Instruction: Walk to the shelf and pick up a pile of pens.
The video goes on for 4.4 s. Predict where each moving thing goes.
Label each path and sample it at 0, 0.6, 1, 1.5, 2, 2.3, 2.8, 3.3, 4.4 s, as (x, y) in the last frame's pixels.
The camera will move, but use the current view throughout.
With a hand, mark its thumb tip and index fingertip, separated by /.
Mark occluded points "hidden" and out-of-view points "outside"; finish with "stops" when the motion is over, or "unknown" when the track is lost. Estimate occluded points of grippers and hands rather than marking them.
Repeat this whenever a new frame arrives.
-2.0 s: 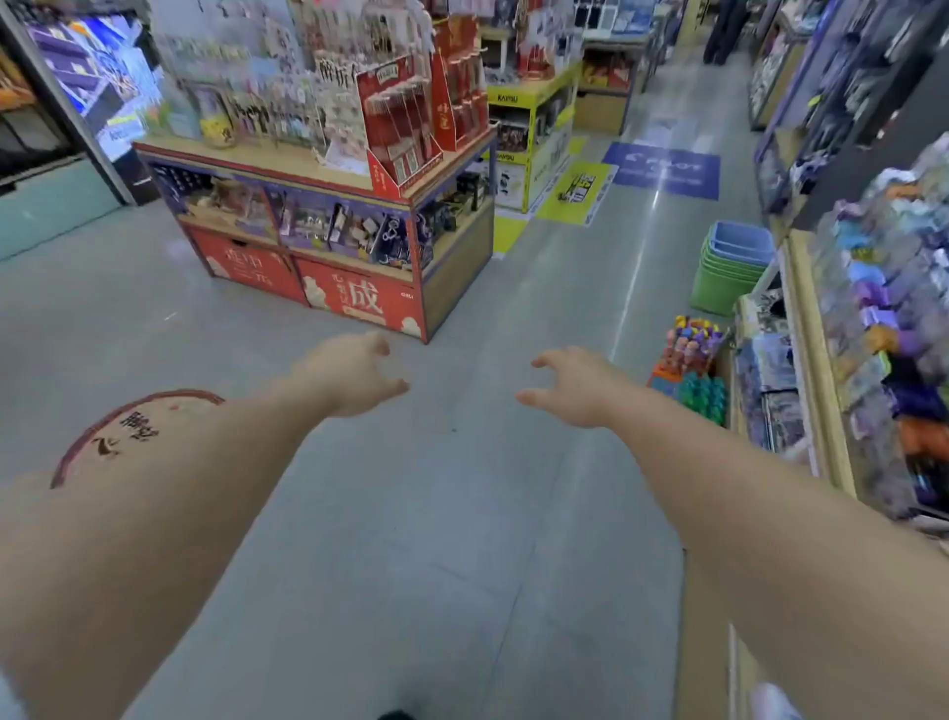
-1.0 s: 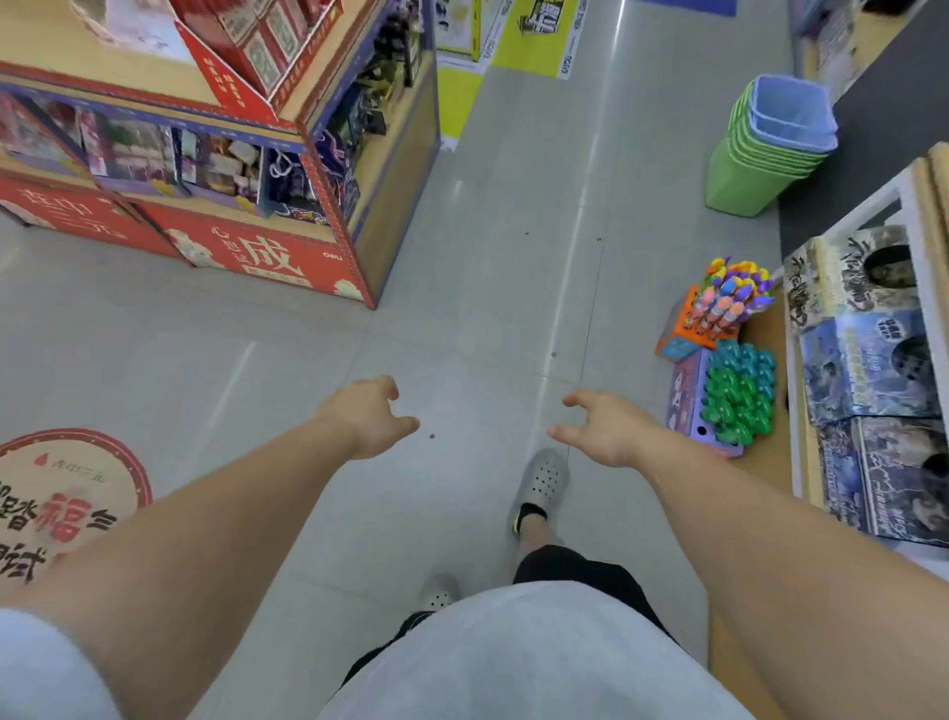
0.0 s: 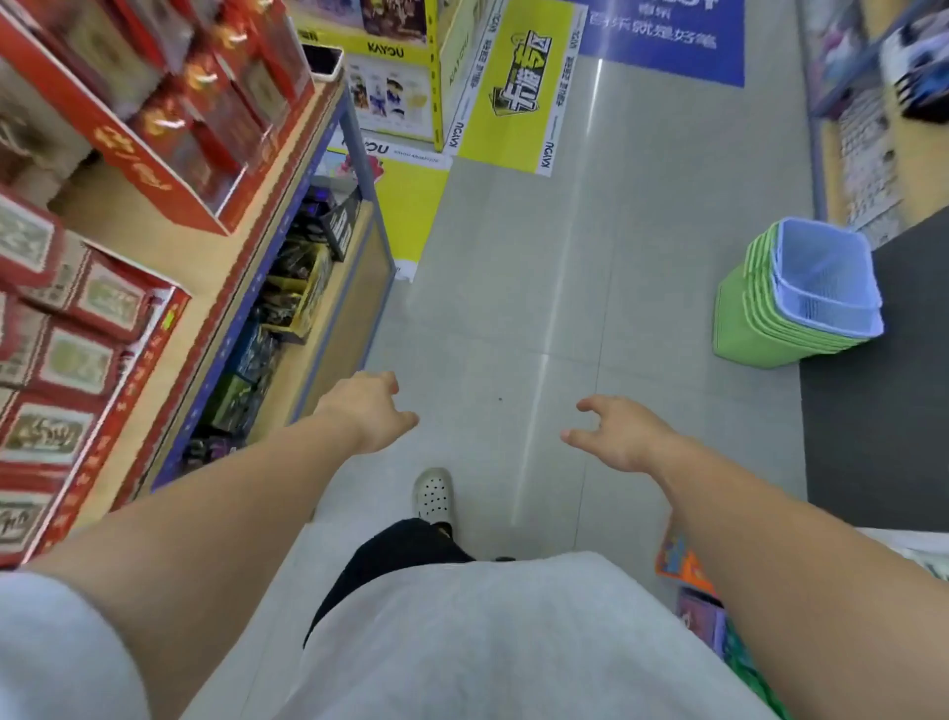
left hand: (416, 410)/(392, 384) (479, 149)/(451, 148) (487, 45)/(463, 49) outside outside outside outside outside outside
right hand: (561, 432)/(580, 406) (582, 156)/(590, 154) (574, 46)/(578, 50) outside outside outside outside outside outside

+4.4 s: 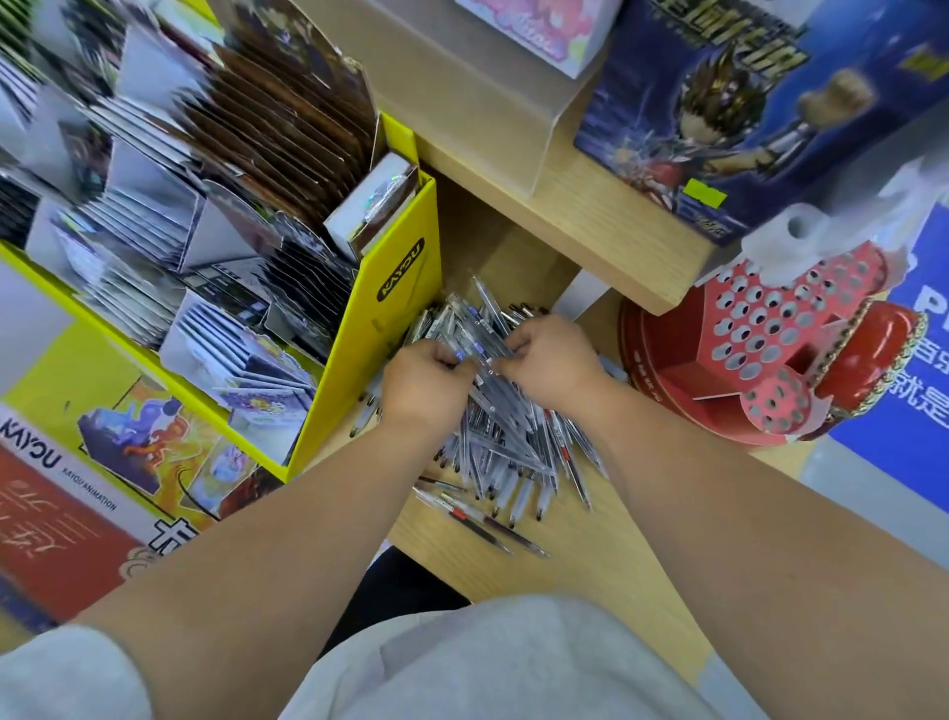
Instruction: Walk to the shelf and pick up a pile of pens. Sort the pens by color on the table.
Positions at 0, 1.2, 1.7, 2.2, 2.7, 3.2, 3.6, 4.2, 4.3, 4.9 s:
bunch of blue pens: (486, 364) (597, 440) (708, 530) (698, 490) (698, 482) (716, 471) (719, 479) stops
left hand: (474, 355)/(462, 373) (590, 437)/(575, 455) (695, 521)/(683, 535) (704, 488)/(687, 494) (681, 501)/(674, 494) (692, 503)/(694, 491) (650, 507)/(646, 498) (452, 452)/(438, 482) (460, 446)/(447, 484) (472, 441)/(462, 466)
right hand: (493, 359)/(507, 348) (600, 461)/(600, 471) (708, 547)/(734, 572) (706, 503)/(717, 507) (737, 499)/(735, 486) (751, 507)/(745, 477) (722, 508)/(727, 472) (530, 415)/(534, 390) (517, 403)/(520, 382) (517, 410)/(512, 379)

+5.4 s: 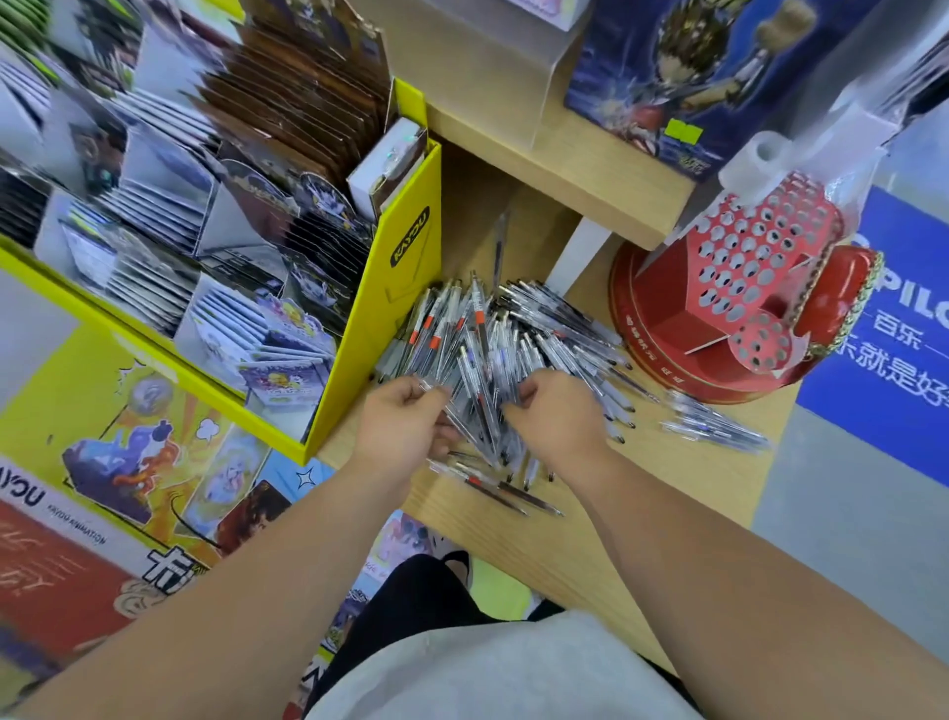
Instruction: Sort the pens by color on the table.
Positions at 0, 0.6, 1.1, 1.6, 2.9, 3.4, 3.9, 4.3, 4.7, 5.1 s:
blue gel pen: (452, 417) (483, 443) (637, 483) (675, 486) hidden hidden (704, 466) stops
blue gel pen: hidden (521, 385) (713, 435) (698, 447) hidden hidden hidden hidden hidden hidden
clear gel pen: (500, 248) (500, 248) (500, 248) (500, 248) (500, 248) (500, 248) (506, 240) (512, 234) (517, 241) (465, 361)
left hand: (446, 389)/(434, 406) (468, 398)/(457, 418) (638, 447)/(631, 466) (674, 461)/(674, 479) (620, 452)/(603, 446) (506, 308)/(492, 298) (491, 256)/(480, 267) (506, 256)/(487, 271) (511, 261)/(493, 266) (457, 391)/(450, 373)
right hand: (508, 401)/(517, 400) (523, 412)/(537, 425) (727, 473)/(742, 473) (723, 459)/(724, 456) (689, 450)/(681, 418) (564, 370)/(571, 331) (566, 376)/(588, 323) (573, 383)/(594, 327) (603, 368)/(603, 347) (606, 361)/(602, 355)

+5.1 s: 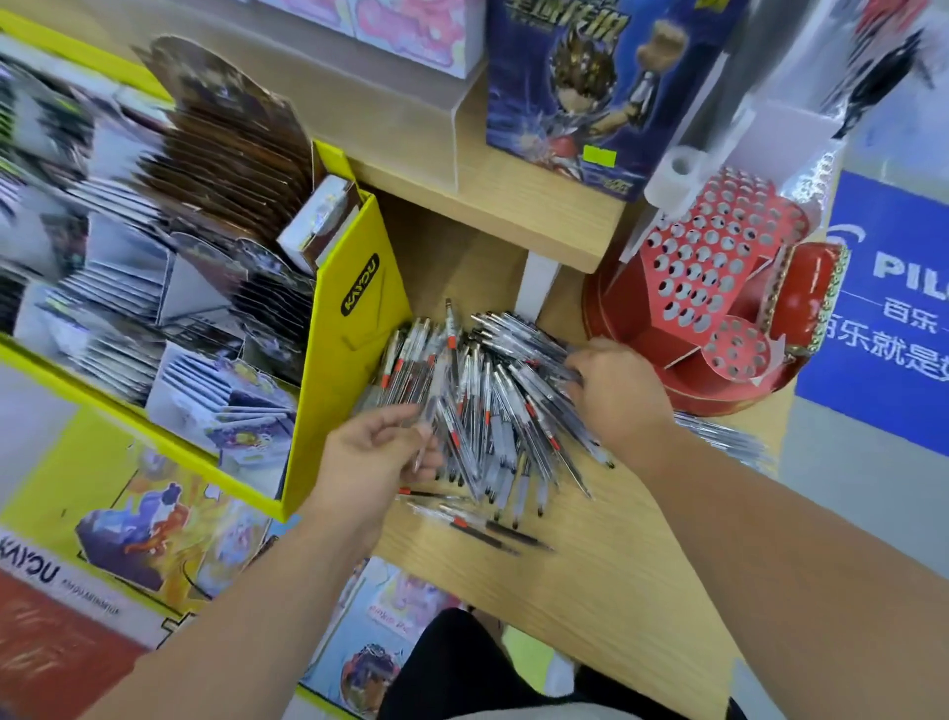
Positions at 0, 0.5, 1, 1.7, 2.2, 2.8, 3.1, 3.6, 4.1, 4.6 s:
blue gel pen: hidden hidden (410, 433) (442, 424) (622, 457) (671, 507) (679, 497) hidden hidden hidden
blue gel pen: hidden hidden hidden (558, 438) (713, 440) (709, 434) hidden hidden hidden hidden
left hand: (425, 432)/(418, 414) (399, 485)/(399, 457) (418, 473)/(411, 444) (447, 472)/(439, 438) (634, 513)/(628, 486) (705, 539)/(673, 509) (704, 512)/(675, 499) (743, 489)/(748, 481) (728, 475)/(727, 470) (700, 480)/(635, 469)
right hand: (582, 385)/(577, 379) (467, 441)/(474, 431) (450, 450)/(460, 462) (558, 465)/(585, 484) (746, 477)/(786, 476) (736, 449)/(739, 438) (747, 454)/(736, 424) (741, 490)/(720, 437) (731, 477)/(719, 424) (757, 487)/(747, 429)

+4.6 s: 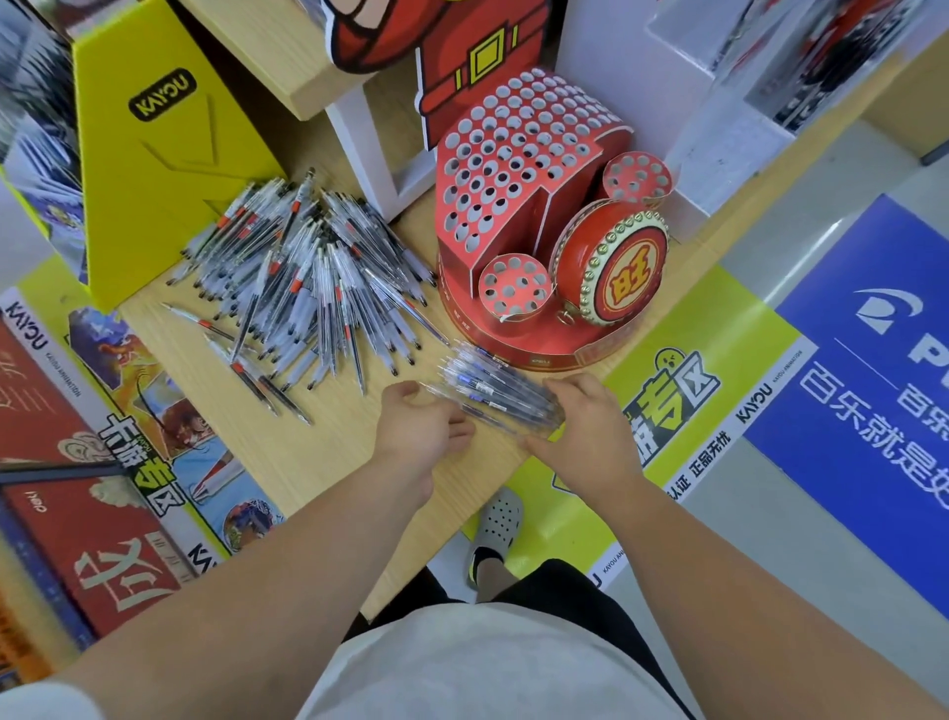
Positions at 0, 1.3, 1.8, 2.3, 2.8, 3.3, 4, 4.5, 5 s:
red gel pen: (205, 324) (205, 324) (219, 330) (222, 351) (210, 375) (278, 473) (349, 497) (351, 504) (351, 504)
pair of red pens: (255, 379) (255, 379) (251, 376) (255, 386) (333, 434) (406, 453) (369, 485) (377, 502) (377, 502)
left hand: (458, 411)/(418, 385) (240, 401)/(229, 391) (180, 337)/(194, 300) (187, 350)/(200, 343) (176, 383)/(170, 379) (234, 472)/(251, 461) (335, 505)/(327, 451) (295, 406)/(290, 365) (315, 307)/(307, 307)
right hand: (519, 443)/(543, 391) (339, 423)/(358, 392) (247, 401)/(276, 380) (246, 394)/(263, 388) (319, 452)/(329, 444) (398, 482)/(404, 468) (356, 503)/(370, 485) (351, 379)/(372, 368) (340, 365)/(343, 356)

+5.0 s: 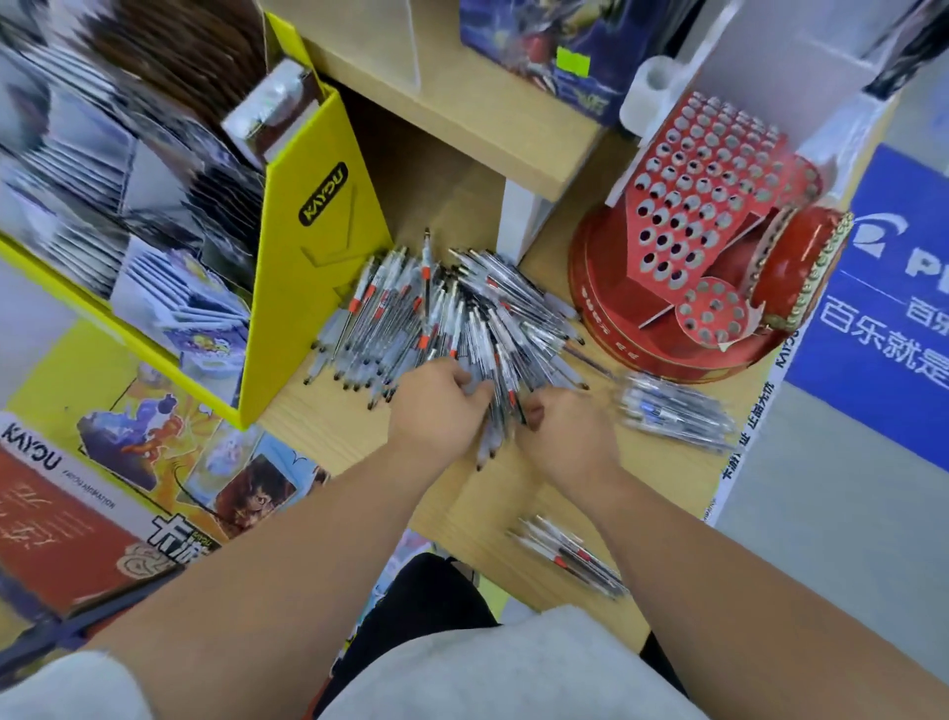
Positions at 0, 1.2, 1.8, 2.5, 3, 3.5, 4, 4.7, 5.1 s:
bunch of red pens: hidden (426, 363) (426, 367) (410, 385) (410, 404) (444, 444) (500, 556) (550, 573) (551, 571)
bunch of red pens: hidden (491, 351) (502, 352) (491, 375) (491, 377) (561, 447) (579, 510) (589, 520) (585, 532)
left hand: (488, 374)/(467, 374) (425, 384)/(411, 392) (416, 377)/(410, 391) (418, 388)/(412, 412) (420, 406)/(407, 428) (450, 445)/(456, 465) (506, 561)/(515, 579) (555, 569)/(519, 561) (554, 562)/(519, 563)
right hand: (522, 425)/(515, 414) (482, 391)/(499, 399) (512, 382)/(519, 402) (487, 404)/(520, 407) (491, 405)/(522, 421) (557, 467)/(607, 473) (584, 535)/(618, 534) (596, 523)/(608, 524) (596, 520)/(590, 495)

